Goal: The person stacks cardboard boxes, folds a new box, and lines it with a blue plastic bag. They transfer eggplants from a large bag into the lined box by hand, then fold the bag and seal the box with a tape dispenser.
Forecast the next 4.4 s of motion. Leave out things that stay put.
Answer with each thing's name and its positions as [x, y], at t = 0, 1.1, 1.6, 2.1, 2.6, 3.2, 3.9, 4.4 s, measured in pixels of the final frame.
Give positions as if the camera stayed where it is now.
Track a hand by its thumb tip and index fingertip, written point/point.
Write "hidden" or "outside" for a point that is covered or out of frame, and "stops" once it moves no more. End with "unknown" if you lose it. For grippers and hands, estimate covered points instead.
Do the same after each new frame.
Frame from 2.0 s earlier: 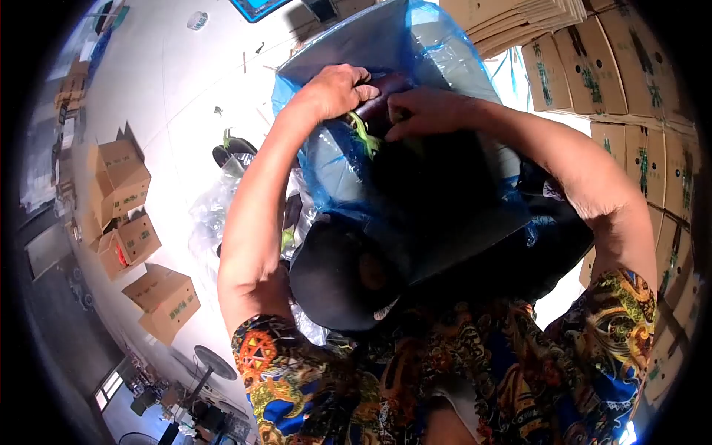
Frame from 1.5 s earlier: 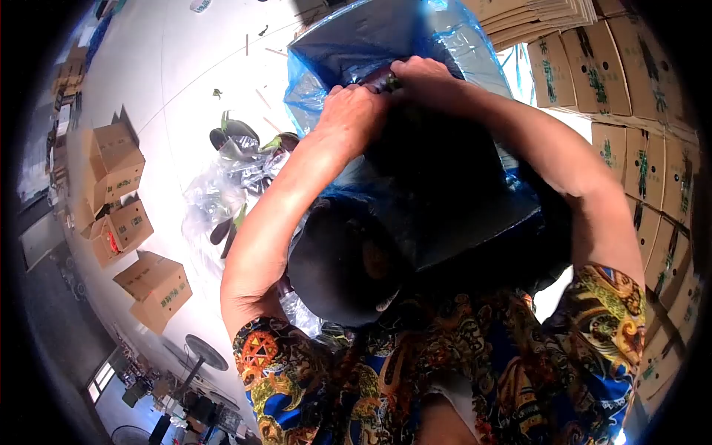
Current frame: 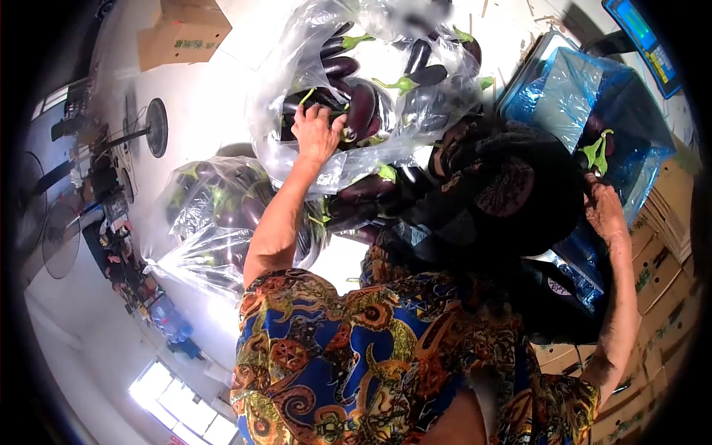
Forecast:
clear plastic bag of eggplants: [362, 95] [356, 112] [355, 116] [350, 102] [352, 64] [371, 77] [366, 67] [388, 58]
long dark eggplant: hidden hidden hidden hidden hidden hidden [345, 45] [435, 55]
left hand: [347, 122]/[329, 107] [311, 179]/[310, 174] [297, 153]/[286, 134] [246, 135]/[246, 132] [231, 43]/[243, 42] [283, 84]/[283, 51] outside [426, 74]/[421, 53]

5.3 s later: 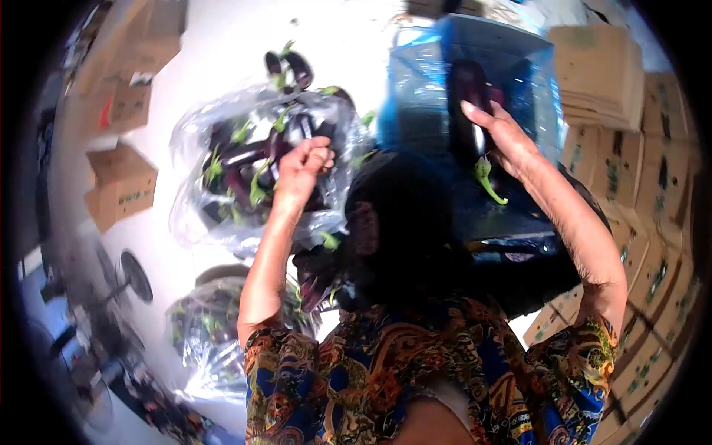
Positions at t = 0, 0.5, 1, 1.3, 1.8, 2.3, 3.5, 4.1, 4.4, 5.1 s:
long dark eggplant: [468, 111] [473, 103] [468, 103] [467, 104] [464, 93] [461, 82] [460, 103] stops
plump dark eggplant: hidden [236, 158] [239, 143] [187, 128] [500, 70] [517, 95] [486, 89] [487, 93] [487, 99] [490, 127]
reddish purple eggplant: [257, 155] [257, 155] [257, 155] [257, 155] [257, 155] [257, 155] [257, 155] [268, 154] [267, 164] [568, 100]
left hand: [324, 149]/[328, 143] [247, 158]/[245, 140] [240, 158]/[230, 138] [194, 135]/[171, 118] [554, 47]/[518, 9] [456, 130]/[467, 123] [377, 95]/[379, 91] [278, 152]/[265, 145] [273, 176]/[263, 157] [545, 104]/[577, 83]
right hand: [466, 103]/[470, 102] [459, 117]/[473, 99] [457, 117]/[469, 98] [456, 115]/[470, 99] [557, 80]/[512, 64] [513, 100]/[521, 77] [476, 117]/[508, 90] [480, 123]/[509, 89] [484, 129]/[517, 94] [482, 173]/[503, 126]

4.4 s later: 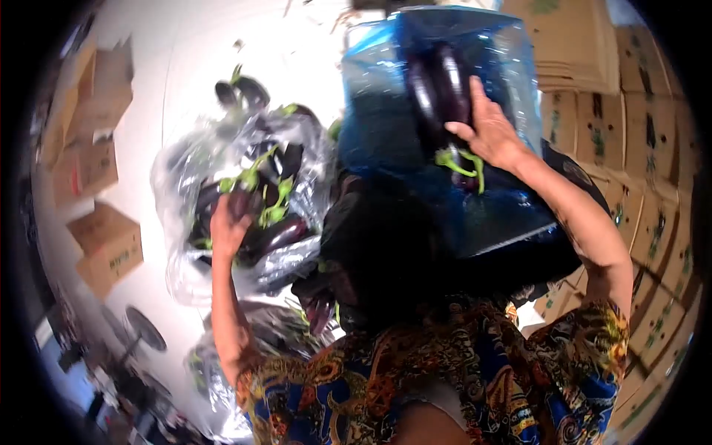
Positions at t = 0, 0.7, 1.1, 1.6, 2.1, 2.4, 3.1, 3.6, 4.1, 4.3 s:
cardboard box: [447, 128] [447, 128] [447, 128] [447, 128] [447, 128] [447, 128] [447, 123] [449, 102] [450, 114] [444, 111]
blue plastic liner bag: [447, 128] [447, 128] [447, 128] [447, 128] [447, 128] [447, 128] [445, 124] [448, 103] [450, 113] [444, 110]
plump dark eggplant: [449, 91] [450, 120] [455, 72] stops
reddish purple eggplant: [240, 206] [535, 83] [499, 113] [482, 81] stops
left hand: [249, 217]/[235, 199] [514, 91]/[548, 62] [481, 103]/[510, 96] [478, 97]/[491, 88] [326, 72]/[321, 66] [329, 75]/[320, 69] [367, 86]/[366, 78] [362, 50]/[367, 50] [239, 187]/[242, 181] [207, 238]/[209, 232]
right hand: [452, 124]/[481, 79] [458, 172]/[471, 116] [456, 175]/[461, 131] [465, 178]/[463, 166] [549, 109]/[546, 93] [553, 107]/[552, 92] [528, 94]/[526, 91] [537, 78]/[531, 78] [486, 171]/[470, 138] [465, 199]/[444, 157]

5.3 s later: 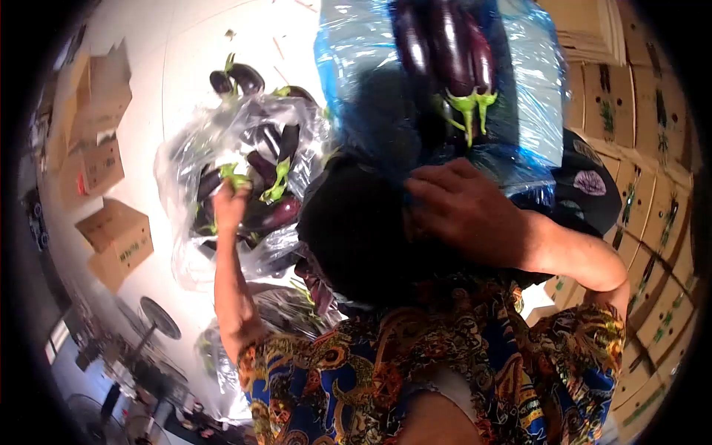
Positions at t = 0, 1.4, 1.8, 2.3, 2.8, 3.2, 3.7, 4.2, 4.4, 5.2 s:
cardboard box: [445, 83] [445, 84] [454, 69] [458, 55] [458, 55] [453, 68] [448, 100] [457, 100] stops
blue plastic liner bag: [445, 83] [447, 84] [455, 69] [458, 55] [458, 55] [453, 68] [447, 101] [435, 99] [455, 103] [454, 98]
plump dark eggplant: [449, 47] [449, 47] [449, 47] [449, 47] [449, 47] [449, 47] [449, 47] [449, 47] [443, 65] [446, 72]
small purple eggplant: [230, 195] [428, 128] [434, 136] hidden hidden hidden hidden [444, 154] stops
left hand: [247, 188]/[240, 180] [453, 148]/[459, 125] [461, 153]/[461, 132] [495, 147]/[489, 138] [493, 139]/[493, 132] outside [360, 5]/outside outside outside [426, 105]/[436, 95]
right hand: [433, 225]/[422, 210] [469, 249]/[459, 237] [488, 247]/[482, 227] [562, 122]/[556, 92] [545, 147]/[535, 107] [500, 222]/[489, 189] [483, 224]/[480, 216] [490, 67]/[490, 55] [433, 38]/[453, 24] [420, 31]/[446, 26]

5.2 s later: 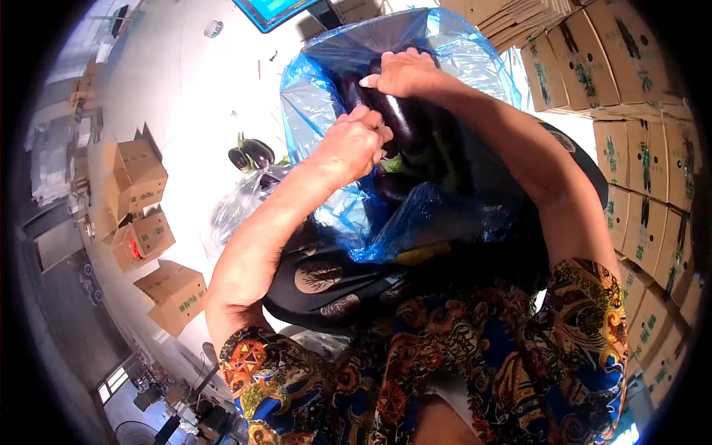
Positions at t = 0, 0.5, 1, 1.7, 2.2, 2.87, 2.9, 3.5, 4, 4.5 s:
long dark eggplant: [356, 100] [356, 100] [356, 100] [356, 100] [368, 112] [397, 95] stops
plump dark eggplant: [398, 109] [393, 103] [393, 105] [265, 84] [314, 109] [306, 58] [313, 63] [349, 77] [374, 113] [369, 114]
left hand: [380, 148]/[387, 137] [304, 68]/[298, 55] [298, 87]/[297, 76] [278, 93]/[282, 74] [329, 116]/[298, 78] [340, 72]/[287, 31] [349, 70]/[294, 27] [349, 53]/[331, 29] [391, 100]/[337, 73] [397, 167]/[382, 120]
right hand: [362, 83]/[390, 64] [425, 14]/outside [378, 80]/[396, 44] [363, 64]/[379, 60] [365, 134]/[385, 100] [396, 115]/[412, 71] [396, 114]/[412, 70] [401, 112]/[413, 74] [394, 116]/[418, 74] [398, 122]/[415, 76]

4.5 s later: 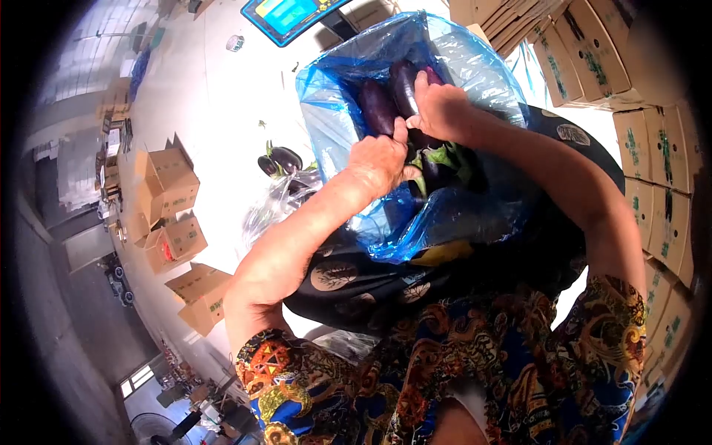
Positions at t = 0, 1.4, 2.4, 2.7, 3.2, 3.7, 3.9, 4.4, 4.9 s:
blue plastic liner bag: [414, 133] [404, 153] [374, 161] [411, 159] [437, 168] [425, 162] [428, 155] [425, 159] [419, 141]
left hand: [412, 167]/[396, 122] [318, 117]/[317, 112] [257, 128]/[263, 126] [355, 227]/[360, 207] [431, 179]/[416, 186] [384, 171]/[361, 118] [357, 207]/[348, 171] [426, 177]/[427, 148] [432, 130]/[426, 88]
right hand: [411, 124]/[424, 78] [459, 126]/[453, 124] [324, 156]/[316, 153] [484, 176]/[487, 177] [509, 167]/[511, 161] [504, 170]/[501, 166] [452, 130]/[447, 116] [459, 206]/[441, 139] [434, 186]/[421, 171]

